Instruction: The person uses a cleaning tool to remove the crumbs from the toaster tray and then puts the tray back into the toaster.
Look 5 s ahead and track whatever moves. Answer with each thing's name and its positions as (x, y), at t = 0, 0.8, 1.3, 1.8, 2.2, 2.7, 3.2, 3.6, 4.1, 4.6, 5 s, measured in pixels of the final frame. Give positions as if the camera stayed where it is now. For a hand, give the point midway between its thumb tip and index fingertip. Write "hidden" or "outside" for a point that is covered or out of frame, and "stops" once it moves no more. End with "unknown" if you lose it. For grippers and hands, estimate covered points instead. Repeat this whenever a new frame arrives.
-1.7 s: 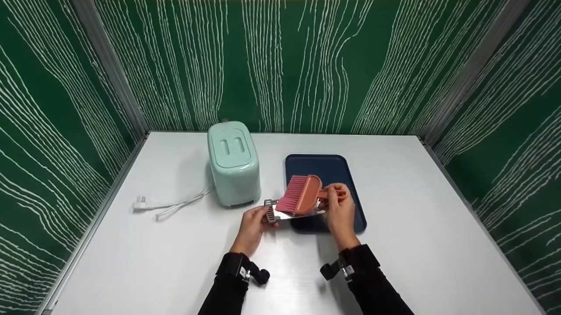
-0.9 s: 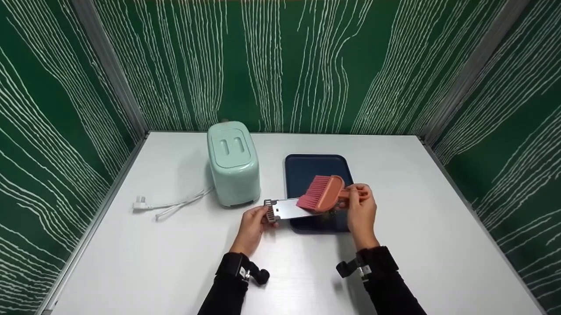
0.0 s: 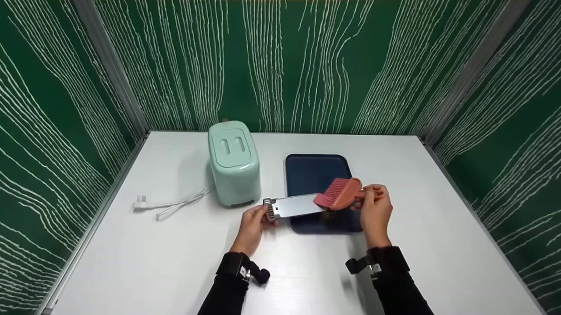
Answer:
orange hand brush with pink bristles: (344, 193) (351, 196) (358, 188) (322, 192) (304, 193) (305, 200) (319, 200) (335, 197) (341, 195) (347, 196) (353, 192)
metal toaster crumb tray: (295, 206) (294, 204) (294, 204) (286, 209) (284, 214) (275, 209) (283, 208) (292, 207) stops
right hand: (378, 187) (385, 188) (392, 184) (359, 187) (337, 187) (340, 190) (355, 189) (369, 187) (375, 186) (380, 187) (386, 185)

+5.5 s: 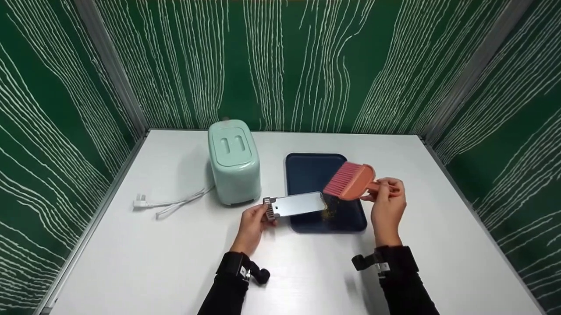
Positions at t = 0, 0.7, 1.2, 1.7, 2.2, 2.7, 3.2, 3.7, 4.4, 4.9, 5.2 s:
orange hand brush with pink bristles: (355, 181) (306, 192) (302, 196) (315, 198) (329, 195) (342, 193) (344, 196) (349, 193) (355, 185) (326, 185) (304, 192)
metal toaster crumb tray: (295, 204) (287, 212) (274, 210) (280, 207) (291, 206) (294, 206) (294, 204) (294, 204) (295, 204) (291, 206) (287, 212)
right hand: (391, 180) (342, 185) (336, 187) (349, 187) (365, 184) (377, 183) (380, 185) (380, 185) (386, 179) (365, 179) (342, 185)

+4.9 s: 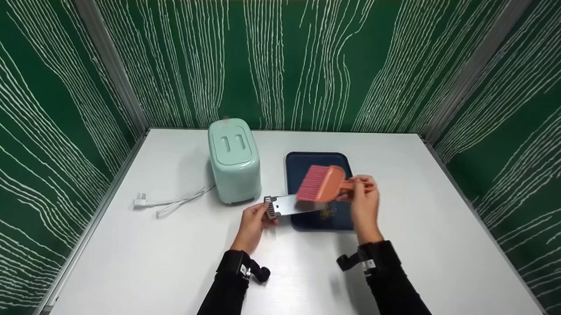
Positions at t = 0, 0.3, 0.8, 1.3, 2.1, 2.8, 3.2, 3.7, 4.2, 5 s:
orange hand brush with pink bristles: (326, 184) (305, 190) (307, 194) (327, 194) (346, 196) (350, 193) (356, 185) (343, 183) (345, 188) (361, 184)
metal toaster crumb tray: (291, 205) (287, 210) (276, 207) (289, 205) (294, 203) stops
right hand: (366, 177) (342, 183) (342, 185) (362, 184) (381, 185) (381, 184) (386, 180) (374, 182) (375, 185) (390, 181)

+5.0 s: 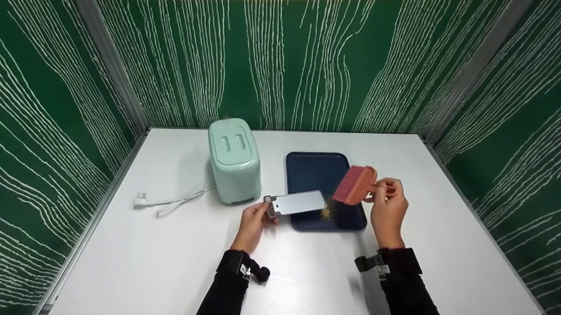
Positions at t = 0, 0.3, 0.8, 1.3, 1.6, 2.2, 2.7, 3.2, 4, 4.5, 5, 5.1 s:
orange hand brush with pink bristles: (360, 185) (323, 184) (305, 195) (326, 195) (338, 194) (347, 192) (348, 189) (365, 186) (395, 185) (394, 193) (391, 197) (391, 198)
metal toaster crumb tray: (295, 203) (291, 206) (275, 208) (289, 205) (293, 204) stops
right hand: (390, 181) (363, 181) (341, 188) (361, 186) (370, 185) (374, 185) (374, 184) (399, 180) (424, 187) (415, 201) (412, 214) (412, 214)

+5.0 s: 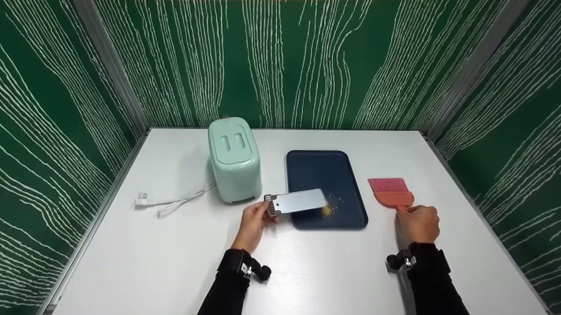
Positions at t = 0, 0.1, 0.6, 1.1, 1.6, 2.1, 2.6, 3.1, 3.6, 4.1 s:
metal toaster crumb tray: (295, 201) (295, 201) (296, 200) (296, 198) (297, 188) (302, 184) (301, 186) (306, 190) (301, 195) (299, 196)
left hand: (284, 201) (284, 201) (284, 201) (284, 201) (292, 200) (305, 204) (299, 209) (230, 183) (226, 137) (229, 138)
right hand: (414, 211) (413, 211) (414, 206) (373, 200) (326, 209) (318, 201) (320, 203) (326, 206) (324, 211) (323, 213)

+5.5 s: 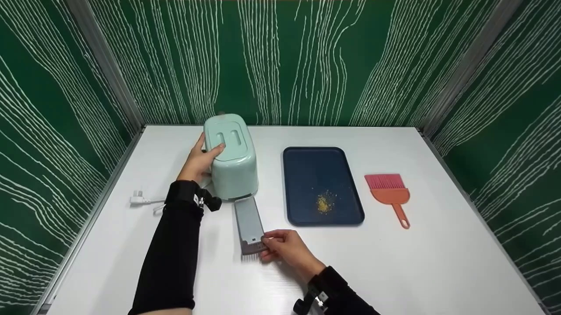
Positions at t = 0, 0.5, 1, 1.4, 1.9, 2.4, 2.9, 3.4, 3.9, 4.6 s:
metal toaster crumb tray: (249, 224) (245, 222) (242, 215) (241, 211) (240, 207) (239, 203) stops
right hand: (273, 238) (268, 232) (264, 223) (262, 219) (263, 211) (261, 203) (261, 197) (261, 196) (266, 185) (262, 181)

